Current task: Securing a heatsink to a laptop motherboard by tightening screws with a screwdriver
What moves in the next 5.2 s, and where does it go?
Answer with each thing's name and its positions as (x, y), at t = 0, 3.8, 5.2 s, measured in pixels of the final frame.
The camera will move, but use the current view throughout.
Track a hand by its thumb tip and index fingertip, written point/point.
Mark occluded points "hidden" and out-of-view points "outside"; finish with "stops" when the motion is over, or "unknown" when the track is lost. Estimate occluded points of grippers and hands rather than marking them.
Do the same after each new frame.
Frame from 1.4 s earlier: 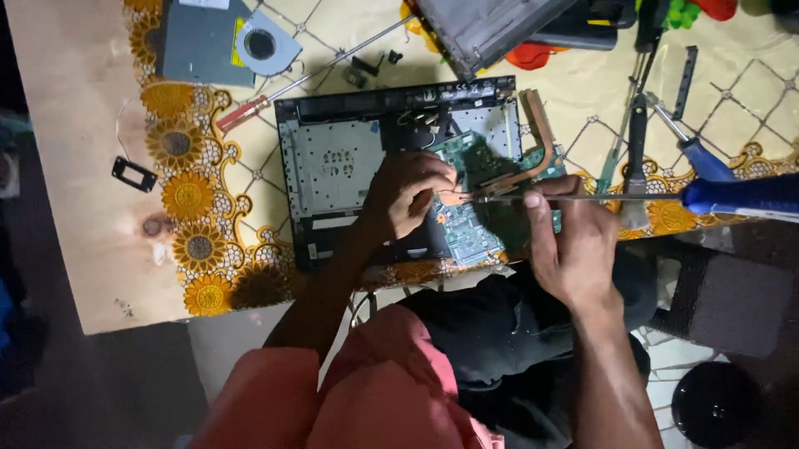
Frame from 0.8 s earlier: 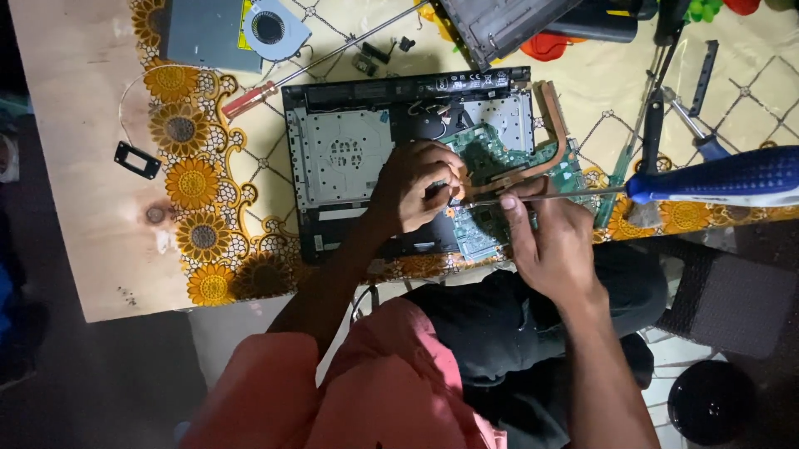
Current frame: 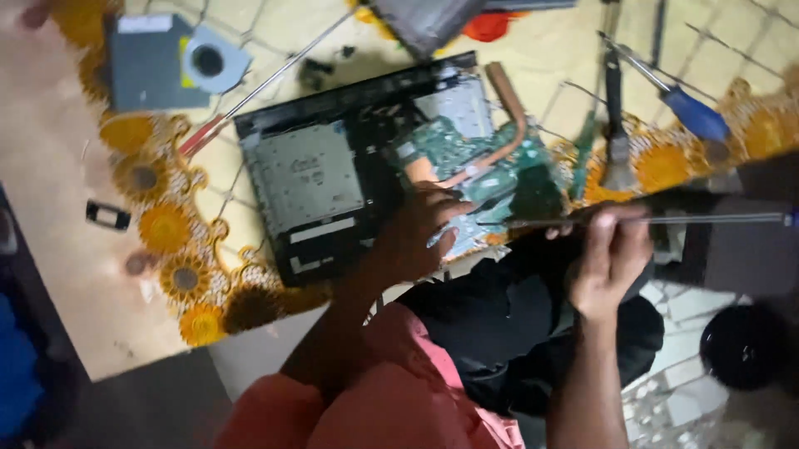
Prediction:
long screwdriver with blue and white handle: (668, 220) hidden (594, 212)
right hand: (600, 215)/(575, 216) (471, 195)/(480, 196) (568, 200)/(568, 209)

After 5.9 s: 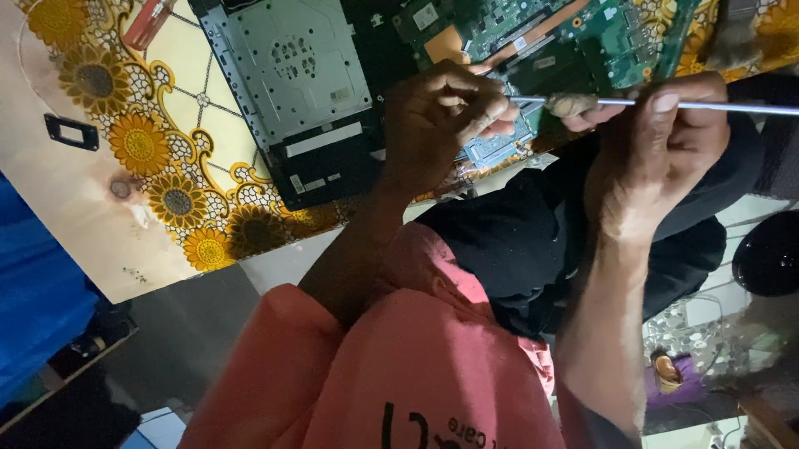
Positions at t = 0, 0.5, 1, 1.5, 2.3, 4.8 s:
long screwdriver with blue and white handle: (699, 106) (699, 115) (693, 118) (699, 123) (616, 83) (569, 5)
left hand: (500, 106)/(500, 99) (491, 95)/(495, 83) (495, 97)/(497, 91) (505, 113)/(498, 93) (407, 66)/(407, 55) (461, 64)/(478, 60)
right hand: (652, 94)/(644, 101) (661, 103)/(655, 106) (660, 105)/(653, 108) (661, 110)/(650, 112) (512, 96)/(526, 93) (523, 77)/(511, 80)

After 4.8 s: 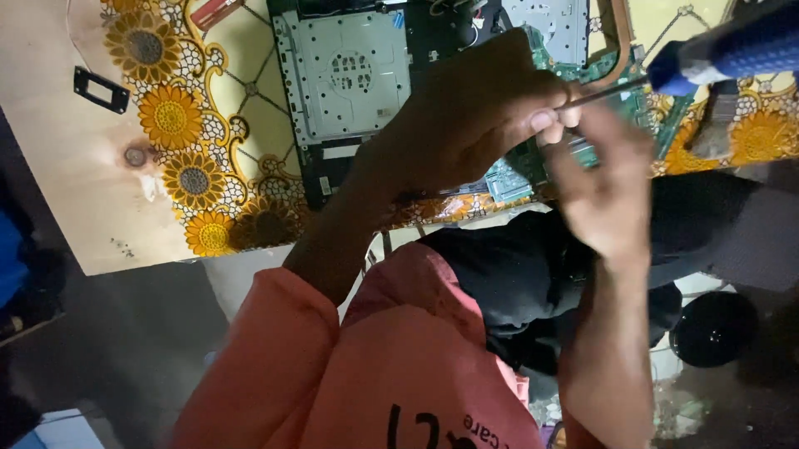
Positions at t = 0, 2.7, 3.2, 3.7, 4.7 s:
long screwdriver with blue and white handle: (630, 85) (691, 124) (697, 119) (714, 145) (643, 427)
left hand: (542, 111)/(556, 112) (676, 171)/(746, 55) (670, 118)/(722, 137) (621, 147)/(638, 116) (471, 133)/(465, 70)
right hand: (571, 132)/(559, 132) outside (768, 133)/(676, 130) (697, 116)/outside (671, 405)/(662, 377)

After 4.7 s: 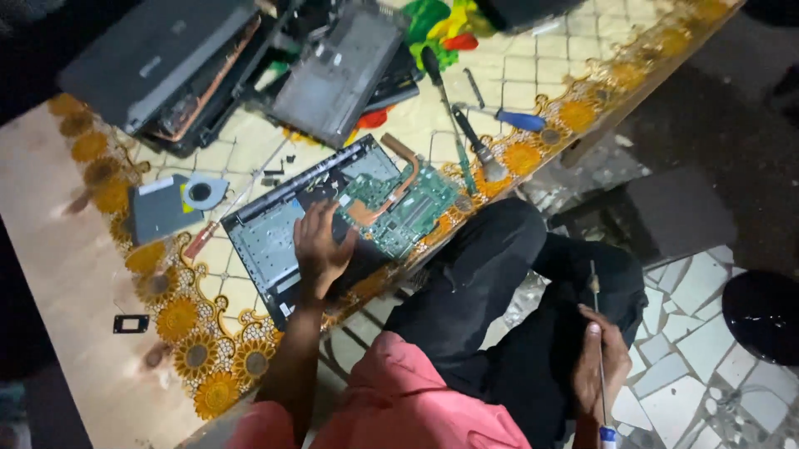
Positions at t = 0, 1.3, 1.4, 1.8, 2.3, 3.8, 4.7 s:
long screwdriver with blue and white handle: (599, 355) (536, 298) (528, 295) (503, 262) (485, 255) (446, 203) (448, 200)
left hand: (352, 227)/(334, 203) (357, 225)/(334, 198) (356, 225)/(332, 199) (350, 230)/(325, 198) (349, 225)/(332, 202) (339, 222)/(329, 206) (205, 179)/(183, 177)
right hand: (594, 322)/(580, 309) (534, 291)/(518, 282) (526, 289)/(511, 283) (476, 239)/(475, 243) (453, 213)/(459, 222) (419, 178)/(437, 182) (425, 176)/(441, 178)

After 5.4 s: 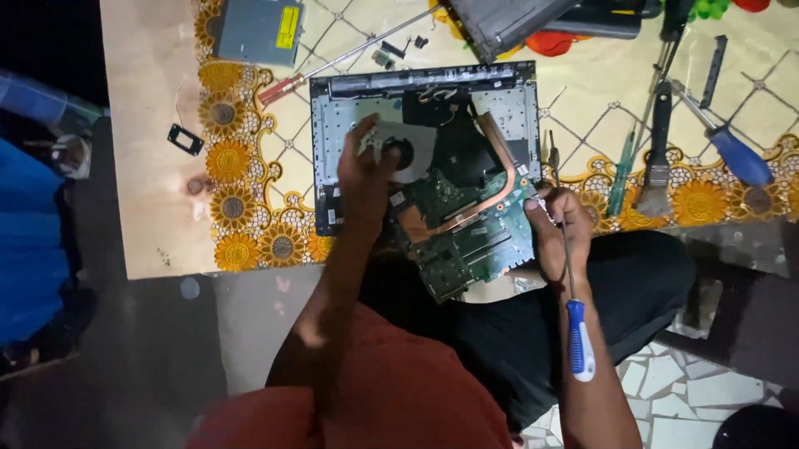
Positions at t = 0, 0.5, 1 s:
long screwdriver with blue and white handle: (568, 262) (538, 249) (533, 241)
silver laptop cooling fan: (402, 152) (457, 153) (457, 153)
left hand: (400, 149)/(376, 120) (450, 149)/(448, 121) (452, 145)/(448, 122)
right hand: (530, 201)/(558, 224) (523, 197)/(538, 224) (514, 193)/(530, 216)

